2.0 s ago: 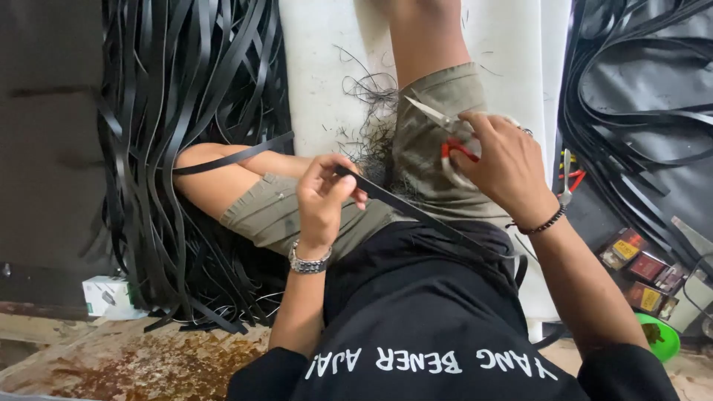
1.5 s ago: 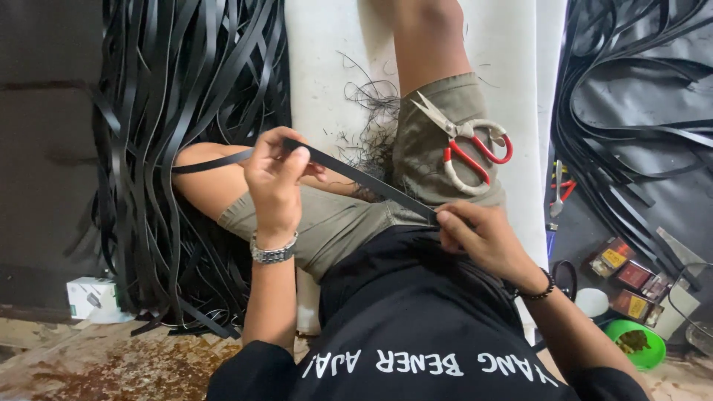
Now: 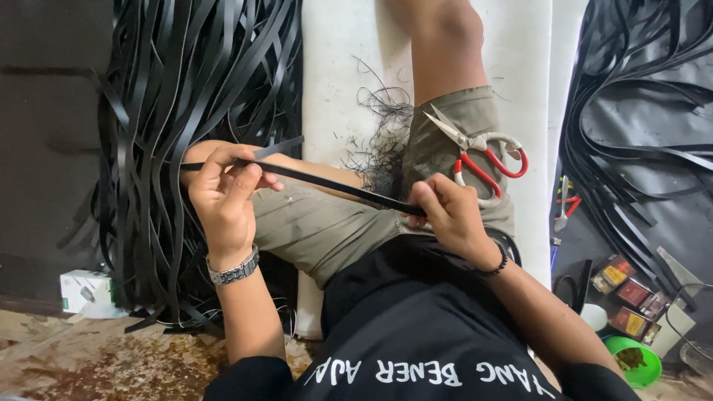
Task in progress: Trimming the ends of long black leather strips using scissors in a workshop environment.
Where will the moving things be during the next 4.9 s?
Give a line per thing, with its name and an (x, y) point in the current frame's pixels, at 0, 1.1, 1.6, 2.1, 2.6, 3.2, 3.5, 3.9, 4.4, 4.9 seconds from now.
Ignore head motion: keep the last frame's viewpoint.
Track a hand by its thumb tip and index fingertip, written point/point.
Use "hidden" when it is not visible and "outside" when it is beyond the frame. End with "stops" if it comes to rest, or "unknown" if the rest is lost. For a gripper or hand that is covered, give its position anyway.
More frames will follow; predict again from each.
scissors with red and white handles: (472, 151) (472, 151) (472, 151) (472, 151) (472, 151) (465, 156) (466, 179) (448, 239) (455, 241) (455, 237)
long black leather strip: (340, 187) (377, 191) (379, 177) (296, 165) (303, 92) (293, 103) (314, 108) (341, 118) (358, 118) (361, 119)
left hand: (254, 164)/(253, 155) (263, 171)/(261, 158) (338, 200)/(353, 169) (247, 205)/(255, 182) (261, 158)/(236, 139) (369, 177)/(357, 165) (391, 195)/(371, 166) (415, 213)/(396, 183) (421, 210)/(400, 188) (431, 215)/(409, 194)
right hand: (417, 186)/(412, 203) (527, 231)/(524, 223) (427, 174)/(437, 180) (427, 122)/(429, 109) unknown

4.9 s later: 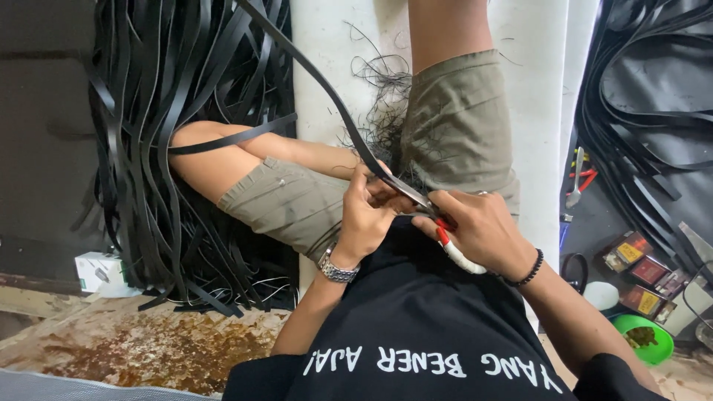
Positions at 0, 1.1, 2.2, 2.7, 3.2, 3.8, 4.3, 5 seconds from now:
scissors with red and white handles: (438, 221) (442, 226) (440, 226) (439, 225) (436, 223) (439, 223) (457, 213) (446, 227)
long black leather strip: (334, 97) (305, 121) (312, 124) (312, 126) (319, 118) (328, 117) (345, 114) (317, 124)
left hand: (413, 198)/(390, 176) (350, 164)/(337, 145) (383, 185)/(363, 161) (383, 184)/(363, 161) (396, 194)/(374, 171) (406, 196)/(387, 179) (409, 198)/(397, 183) (384, 184)/(375, 177)
right hand: (419, 221)/(433, 207) (423, 223)/(426, 216) (425, 230)/(435, 214) (429, 221)/(437, 215) (429, 220)/(441, 217) (429, 218)/(444, 217) (429, 205)/(440, 211) (435, 227)/(444, 213)

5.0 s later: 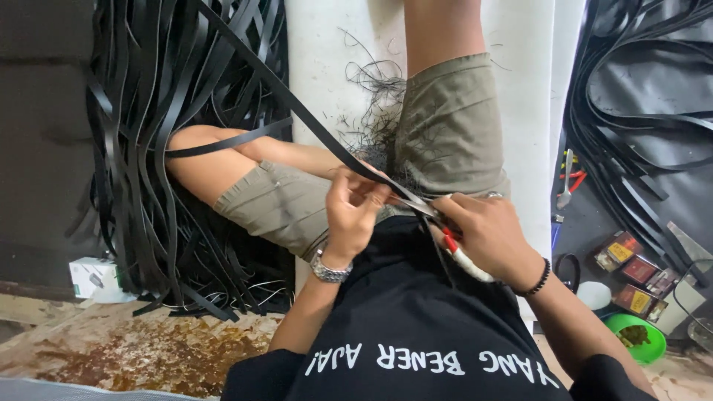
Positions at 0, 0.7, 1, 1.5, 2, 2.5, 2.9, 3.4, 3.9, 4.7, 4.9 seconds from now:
scissors with red and white handles: (443, 226) (437, 217) (452, 204) (470, 208) (440, 227) (439, 222) (452, 216) (459, 220) (436, 226) (454, 221) (448, 228)
long black leather strip: (314, 126) (323, 126) (324, 127) (320, 143) (328, 144) (338, 143) (341, 144) (326, 154) (333, 155) (348, 153) (354, 154)
left hand: (382, 184)/(372, 177) (393, 191)/(378, 172) (392, 186)/(374, 167) (370, 178)/(354, 154) (389, 192)/(371, 171) (402, 198)/(385, 172) (405, 198)/(387, 167) (366, 182)/(348, 152) (384, 192)/(364, 163) (405, 200)/(388, 167) (399, 195)/(388, 161)
right hand: (433, 226)/(441, 212) (433, 215)/(440, 212) (433, 201)/(441, 197) (438, 217)/(451, 223) (433, 224)/(441, 220) (432, 219)/(441, 214) (429, 213)/(437, 212) (433, 217)/(439, 220) (427, 222)/(439, 220) stops

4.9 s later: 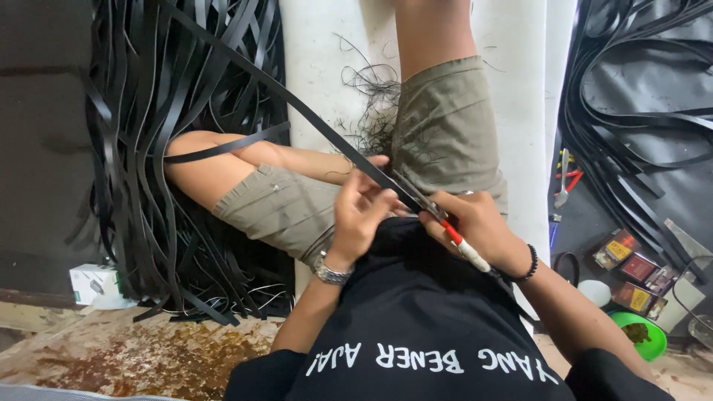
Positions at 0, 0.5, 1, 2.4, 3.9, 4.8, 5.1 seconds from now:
scissors with red and white handles: (446, 225) (440, 226) (440, 224) (435, 226) (436, 223) (444, 230) (460, 217)
long black leather strip: (351, 154) (340, 156) (344, 161) (342, 165) (362, 168) (368, 167) (362, 171)
left hand: (396, 193)/(385, 160) (390, 191)/(369, 162) (393, 195)/(374, 167) (380, 188)/(357, 154) (404, 203)/(389, 166) (381, 188)/(374, 154) (374, 182)/(358, 153)
right hand: (424, 219)/(435, 222) (429, 225)/(436, 211) (434, 225)/(443, 219) (431, 223)/(437, 219) (432, 222)/(440, 215) (425, 222)/(433, 220) (440, 212)/(449, 204)

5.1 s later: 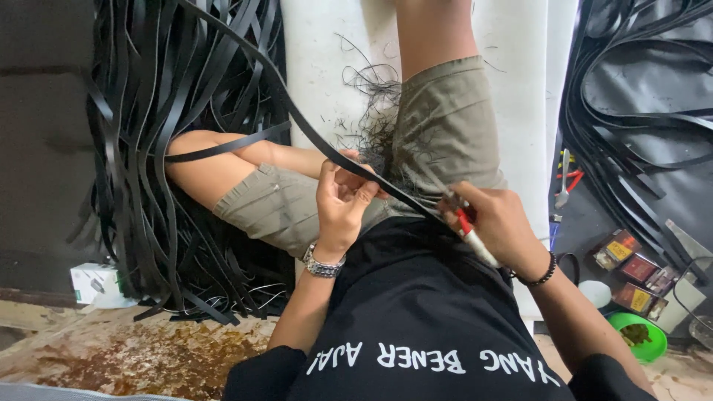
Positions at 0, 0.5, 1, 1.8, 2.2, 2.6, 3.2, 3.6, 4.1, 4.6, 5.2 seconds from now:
scissors with red and white handles: (460, 217) (440, 225) (437, 223) (447, 226) (455, 231) (435, 227) (433, 225) (434, 223) (436, 222) (435, 221) (446, 223)
long black leather strip: (362, 172) (369, 176) (372, 181) (380, 178) (375, 182) (374, 181) (375, 183) (378, 184) (385, 188) (385, 187) (390, 183)
left hand: (375, 182)/(358, 153) (390, 190)/(367, 160) (396, 195)/(374, 166) (386, 191)/(372, 154) (363, 182)/(347, 145) (372, 181)/(342, 147) (376, 187)/(348, 157) (385, 190)/(356, 158) (397, 198)/(373, 163) (403, 200)/(382, 166) (391, 188)/(377, 151)
right hand: (441, 212)/(449, 204) (433, 222)/(445, 219) (429, 221)/(442, 219) (423, 217)/(431, 220) (428, 226)/(438, 228) (425, 229)/(429, 213) (427, 221)/(434, 219) (429, 220)/(434, 213) (430, 219)/(439, 217) (431, 216)/(438, 213) (424, 216)/(430, 216)

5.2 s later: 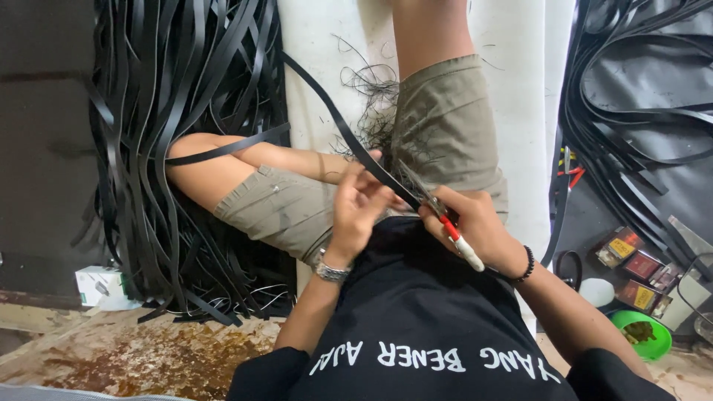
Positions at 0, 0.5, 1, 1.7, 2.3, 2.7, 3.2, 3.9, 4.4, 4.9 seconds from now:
left hand: (391, 188)/(377, 151) (372, 182)/(344, 148) (384, 191)/(357, 155) (401, 199)/(377, 162) (368, 172)/(351, 136) (377, 181)/(350, 147) (382, 185)/(351, 148) (399, 197)/(371, 155) (407, 201)/(377, 155) (381, 181)/(377, 147)

